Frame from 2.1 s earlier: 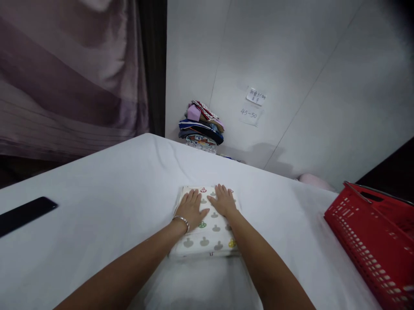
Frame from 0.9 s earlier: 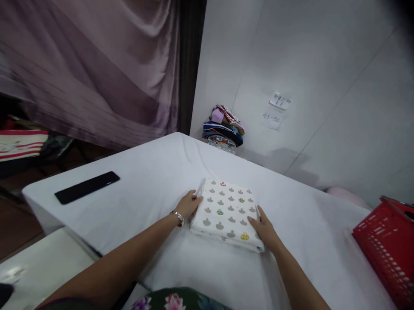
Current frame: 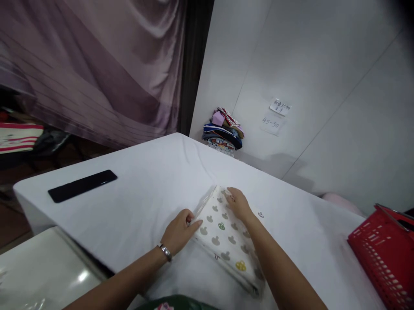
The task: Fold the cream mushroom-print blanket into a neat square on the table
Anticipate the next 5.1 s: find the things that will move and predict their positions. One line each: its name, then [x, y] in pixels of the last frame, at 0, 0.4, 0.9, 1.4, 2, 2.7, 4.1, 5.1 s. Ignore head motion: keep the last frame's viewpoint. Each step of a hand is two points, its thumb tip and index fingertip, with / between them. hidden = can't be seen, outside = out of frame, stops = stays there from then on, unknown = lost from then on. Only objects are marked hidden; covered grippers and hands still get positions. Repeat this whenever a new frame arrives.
cream mushroom-print blanket: [230, 233] [229, 233] [227, 231] [227, 231] [227, 231] [236, 229] [250, 218] [254, 213]
left hand: [199, 221]/[192, 223] [198, 223]/[190, 227] [195, 225]/[187, 233] [198, 220]/[193, 230] [196, 222]/[190, 233] [208, 210]/[206, 206] [228, 214]/[220, 200] [221, 197]/[224, 198]
right hand: [227, 196]/[226, 190] [216, 189]/[219, 189] [217, 189]/[219, 190] [217, 191]/[218, 190] [219, 190]/[220, 185] [194, 256]/[200, 227] [271, 206]/[272, 196] [240, 235]/[237, 222]

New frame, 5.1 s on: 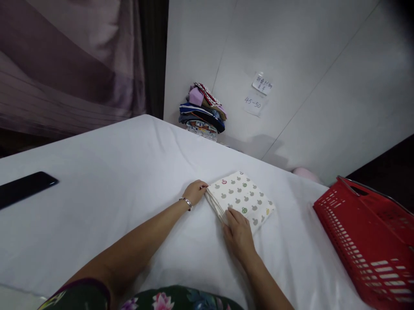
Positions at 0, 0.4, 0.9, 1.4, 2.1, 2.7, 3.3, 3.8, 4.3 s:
cream mushroom-print blanket: [240, 201] [241, 201] [240, 200] [243, 200] [241, 199] [239, 204] [235, 206] [237, 207] [237, 218]
left hand: [205, 188]/[209, 188] [211, 188]/[209, 190] [208, 188]/[206, 189] [223, 194]/[225, 186] [230, 192]/[227, 181] [230, 194]/[228, 182] unknown
right hand: [227, 225]/[224, 212] [229, 216]/[224, 215] [226, 218]/[223, 216] [226, 230]/[222, 214] [232, 217]/[236, 204] [247, 201]/[253, 195] [235, 179]/[241, 173] [252, 189]/[255, 188] unknown

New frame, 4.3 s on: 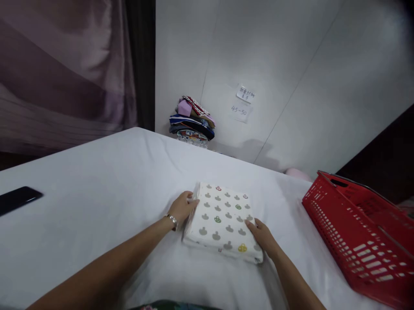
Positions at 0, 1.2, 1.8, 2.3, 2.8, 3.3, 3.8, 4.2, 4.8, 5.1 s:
cream mushroom-print blanket: [224, 219] [215, 220] [212, 225] stops
left hand: [198, 200]/[193, 194] [183, 217]/[173, 226] [180, 218]/[174, 225] [178, 220]/[172, 229] [178, 220]/[172, 229] [179, 221]/[172, 230] [179, 220]/[172, 229] [179, 220]/[173, 230] [179, 217]/[176, 231] [179, 218]/[176, 231]

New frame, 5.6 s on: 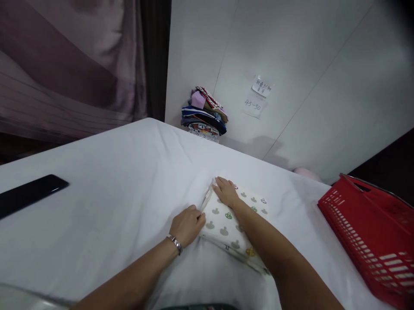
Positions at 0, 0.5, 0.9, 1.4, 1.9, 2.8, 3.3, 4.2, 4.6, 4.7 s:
cream mushroom-print blanket: [235, 221] [239, 221] [244, 222] [238, 218] [236, 217] [239, 198] [238, 198] [234, 200] stops
left hand: [203, 213]/[199, 226] [204, 213]/[199, 225] [223, 213]/[225, 203] [224, 208]/[221, 197] [220, 196]/[210, 192] [222, 194]/[220, 184] [222, 205]/[222, 196] [231, 184]/[226, 173] [233, 182]/[226, 172] [234, 180]/[226, 170]
right hand: [215, 186]/[214, 177] [212, 242]/[212, 214] [211, 242]/[211, 214] [260, 261]/[258, 239] [262, 219]/[269, 207] [267, 222]/[267, 211] [260, 230]/[260, 215] [245, 189]/[249, 180] stops

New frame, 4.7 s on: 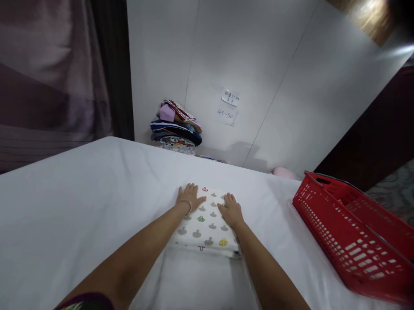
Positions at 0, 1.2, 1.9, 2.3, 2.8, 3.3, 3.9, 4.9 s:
cream mushroom-print blanket: [209, 219] [209, 220] [223, 222] [227, 222] stops
left hand: [206, 197]/[199, 186] [194, 205]/[192, 194] [200, 232]/[196, 221] [188, 217]/[189, 209] [194, 210]/[198, 203] [191, 207]/[196, 206] [198, 206]/[195, 207] [214, 216]/[216, 205]
right hand: [220, 205]/[225, 196] [224, 221]/[228, 209] [247, 213]/[248, 199] [226, 239]/[224, 223] [219, 262]/[216, 240] [221, 260]/[215, 240] [220, 262]/[214, 241] [240, 225]/[243, 212]

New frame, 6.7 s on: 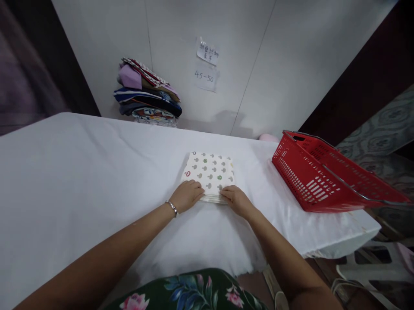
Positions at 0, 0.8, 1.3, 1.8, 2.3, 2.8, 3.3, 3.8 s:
left hand: [203, 194]/[203, 195] [200, 195]/[205, 198] [203, 194]/[205, 196] [206, 195]/[207, 196] [202, 195]/[205, 199] [201, 196]/[204, 199] [202, 191]/[203, 181] [202, 191]/[203, 182]
right hand: [223, 196]/[218, 195] [223, 194]/[220, 195] [224, 198]/[220, 197] [222, 198]/[219, 197] [224, 197]/[219, 195] [225, 200]/[219, 199] [221, 195]/[215, 195] [213, 177]/[220, 169]

